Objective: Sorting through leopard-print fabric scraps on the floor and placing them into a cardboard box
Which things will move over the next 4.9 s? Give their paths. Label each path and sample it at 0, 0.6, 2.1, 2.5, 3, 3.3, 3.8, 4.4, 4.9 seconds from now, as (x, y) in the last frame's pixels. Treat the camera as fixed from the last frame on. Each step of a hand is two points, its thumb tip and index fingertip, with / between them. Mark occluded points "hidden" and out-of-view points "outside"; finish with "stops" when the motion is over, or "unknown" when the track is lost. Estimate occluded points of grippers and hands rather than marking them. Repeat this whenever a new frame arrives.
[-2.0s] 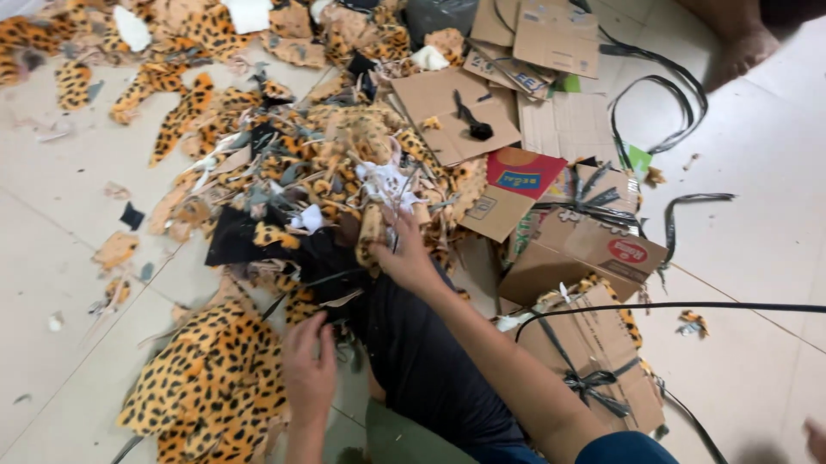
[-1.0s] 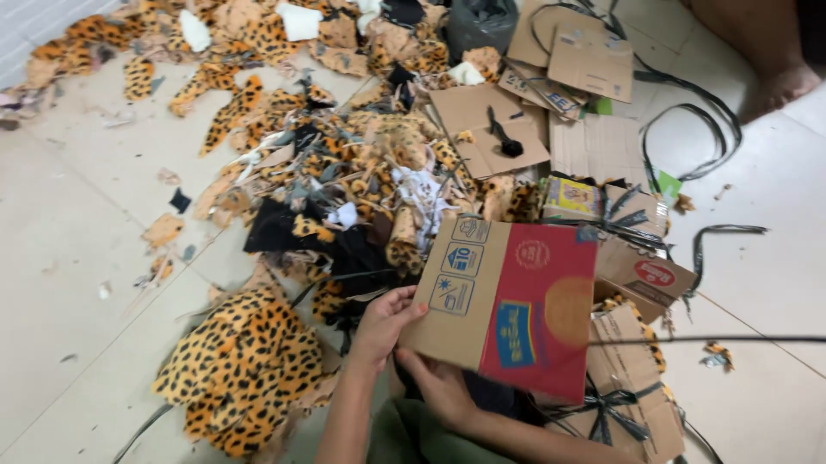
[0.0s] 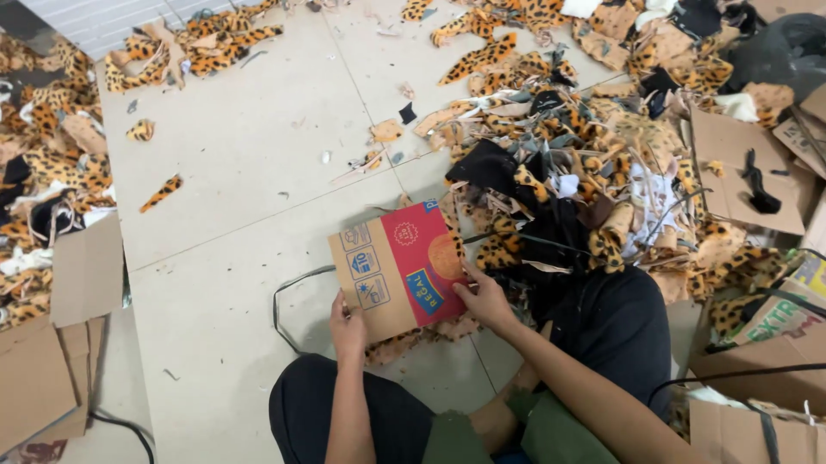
long black fabric strip: (490, 174) (490, 174) (490, 174) (493, 173) (549, 197) (553, 146) (444, 268) (385, 290) (287, 333)
left hand: (361, 306)/(343, 288) (363, 293)/(347, 279) (364, 285)/(333, 284) (351, 289)/(335, 287) (370, 293)/(353, 283) (446, 275)/(443, 258) (446, 259)/(450, 259) (336, 280)/(332, 290) (196, 321)/(196, 325)
right hand: (452, 286)/(461, 259) (442, 278)/(457, 239) (440, 273)/(433, 254) (525, 205)/(538, 201) (569, 172)/(566, 179) (610, 144)/(596, 139) (446, 297)/(458, 264) (520, 272)/(514, 256) (581, 229)/(581, 216)

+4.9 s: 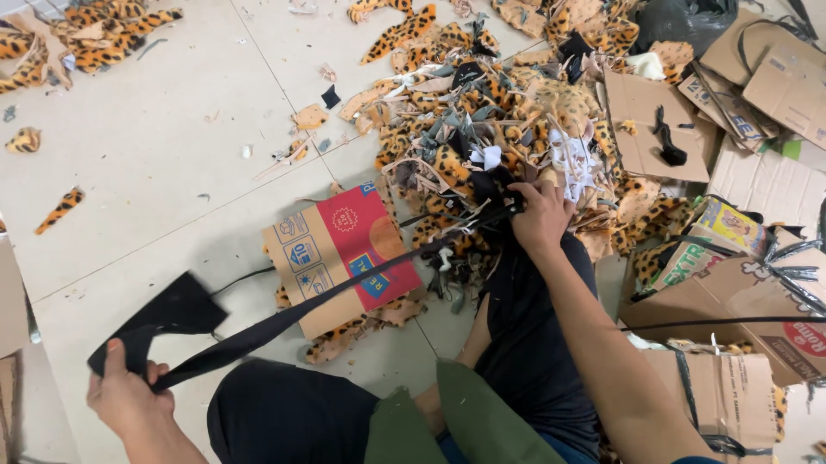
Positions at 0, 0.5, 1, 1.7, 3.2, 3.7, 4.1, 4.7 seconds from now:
long black fabric strip: (226, 342) (249, 354) (359, 292) (382, 323) (442, 257) (453, 245) (457, 284) (426, 257)
left hand: (116, 344)/(116, 349) (24, 350)/(56, 351) (358, 307)/(317, 280) (350, 399)/(346, 380) (460, 295)/(423, 266) (464, 316)/(453, 297) (458, 312)/(445, 307) (409, 223)/(405, 223)
right hand: (514, 199)/(513, 185) (525, 205)/(534, 163) (414, 276)/(354, 325) (402, 268)/(392, 263) (445, 226)/(441, 205) (462, 205)/(460, 180) (445, 239)/(448, 229) (424, 293)/(430, 292)

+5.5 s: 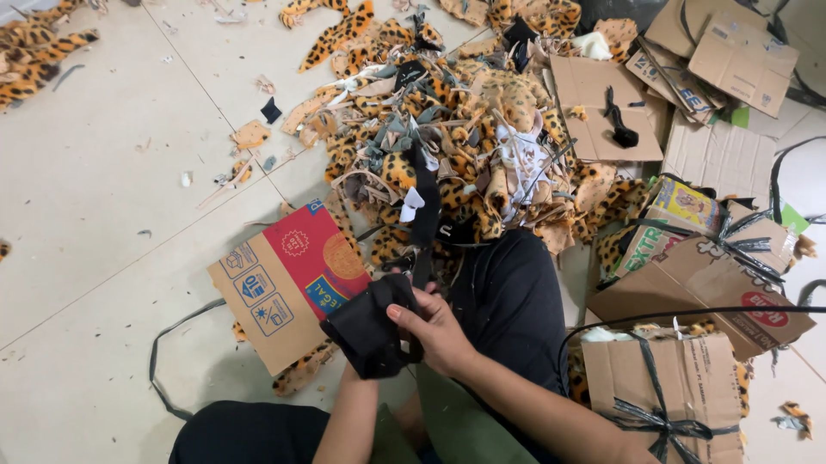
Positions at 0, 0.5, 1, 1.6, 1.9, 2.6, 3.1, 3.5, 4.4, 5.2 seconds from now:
long black fabric strip: (374, 327) (411, 315) (425, 314) stops
long leopard-print fabric scrap: (400, 170) (400, 170) (400, 170) (399, 161) (383, 156) (434, 168) (481, 127) (449, 166) (398, 180) (355, 289)
wide leopard-print fabric scrap: hidden hidden hidden hidden hidden hidden (537, 156) (529, 163) (460, 163) (410, 292)
white lacy fabric scrap: (519, 164) (519, 164) (519, 164) (519, 164) (519, 164) (519, 164) (508, 145) (498, 138) (407, 139) (407, 139)
left hand: (379, 287)/(385, 285) (387, 347)/(395, 346) (427, 311)/(427, 295) (405, 172)/(399, 183) (378, 163)/(363, 162) (423, 174)/(427, 172) (489, 183)/(489, 148) (442, 141)/(437, 143) (393, 163)/(367, 146) (356, 293)/(344, 271)
right hand: (389, 306)/(387, 290) (407, 288)/(418, 276) (418, 265)/(420, 251) (436, 200)/(441, 186) (446, 190)/(462, 173) (431, 198)/(440, 197) (514, 157)/(546, 137) (514, 137)/(518, 142) (468, 165)/(464, 126) (380, 252)/(378, 242)

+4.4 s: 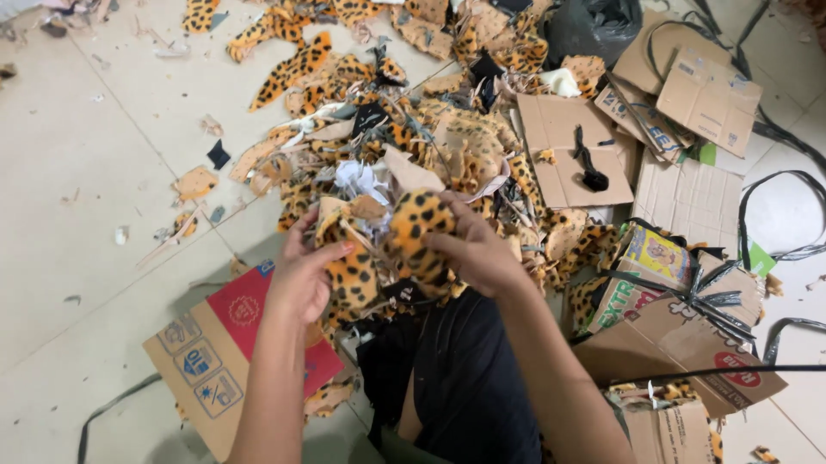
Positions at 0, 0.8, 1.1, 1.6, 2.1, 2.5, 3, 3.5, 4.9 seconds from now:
long leopard-print fabric scrap: (348, 264) (320, 356) (278, 394) (212, 370) (246, 354) (253, 347) (200, 325) (203, 324) (207, 323)
wide leopard-print fabric scrap: (421, 232) (374, 362) (362, 371) stops
left hand: (346, 237)/(319, 212) (314, 364)/(301, 337) (275, 396)/(265, 356) (197, 405)/(197, 399) (207, 375)/(183, 368) (224, 363)/(209, 362) (163, 352)/(150, 358) (172, 347)/(155, 342) (178, 350)/(167, 343)
right hand: (427, 244)/(423, 195) (335, 330)/(335, 315) (253, 377)/(256, 347) (265, 346)/(235, 331) (279, 337)/(301, 309) (280, 333)/(307, 307) (241, 301)/(251, 287) (227, 295)/(246, 277) (253, 303)/(253, 275)

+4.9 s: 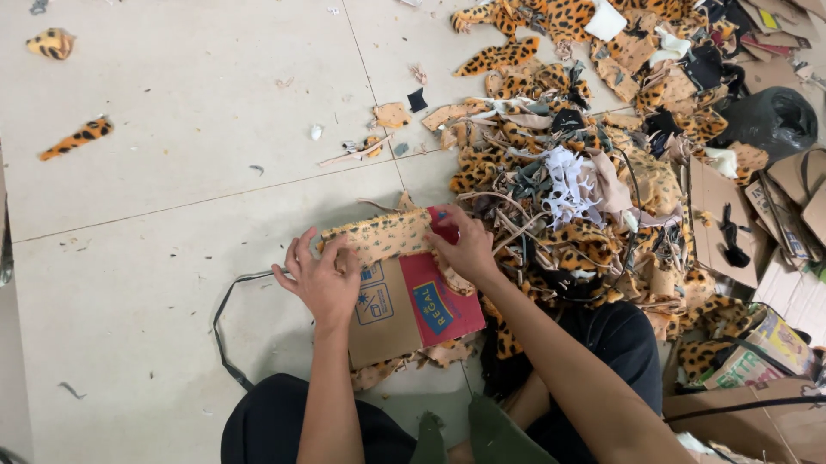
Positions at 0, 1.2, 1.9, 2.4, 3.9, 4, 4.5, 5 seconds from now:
long leopard-print fabric scrap: (383, 238) (389, 256) stops
wide leopard-print fabric scrap: (503, 330) (508, 305) (464, 334) (382, 292) (381, 269) (380, 270) (382, 280) (391, 304)
left hand: (348, 252)/(346, 241) (508, 324)/(505, 317) (456, 345)/(453, 312) (357, 303)/(333, 283) (351, 290)/(326, 288) (356, 294)/(330, 293) (369, 309)/(333, 304) (376, 323)/(357, 310)
right hand: (429, 237)/(437, 213) (524, 308)/(538, 303) (493, 344)/(482, 283) (430, 298)/(434, 293) (433, 275)/(463, 241) (430, 277)/(459, 245) (433, 287)/(459, 253) (489, 317)/(493, 281)

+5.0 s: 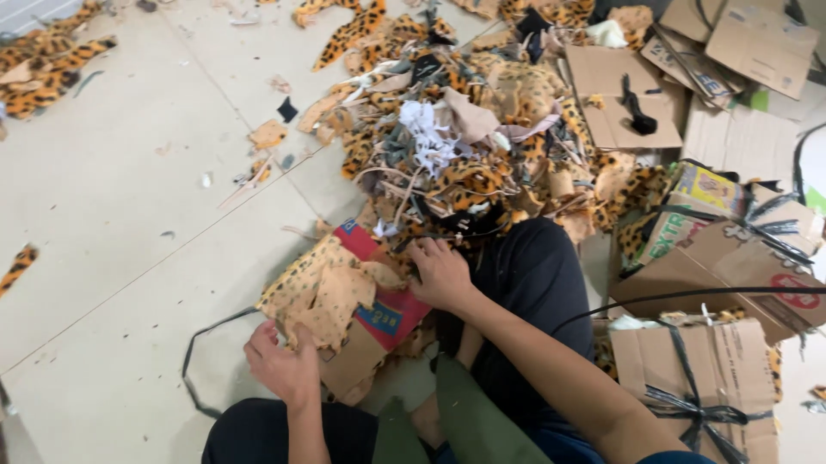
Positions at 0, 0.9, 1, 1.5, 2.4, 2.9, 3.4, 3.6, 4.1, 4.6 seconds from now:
small leopard-print fabric scrap: hidden (565, 188) (569, 187) (488, 225) (373, 274) (351, 313) (350, 330) (347, 331) (355, 330) (344, 338)
left hand: (300, 327)/(277, 323) (532, 218)/(540, 204) (530, 220)/(532, 207) (471, 239)/(465, 230) (370, 269)/(356, 275) (351, 323)/(356, 318) (346, 359)/(334, 356) (336, 370)/(330, 371) (333, 372)/(320, 370) (321, 375)/(317, 376)
right hand: (415, 281)/(409, 247) (560, 190)/(577, 182) (562, 188)/(573, 181) (513, 199)/(509, 184) (373, 308)/(371, 302) (374, 302)/(353, 288) (368, 322)/(354, 312) (369, 321)/(358, 308) (374, 312)/(373, 303) (354, 319)/(353, 308)

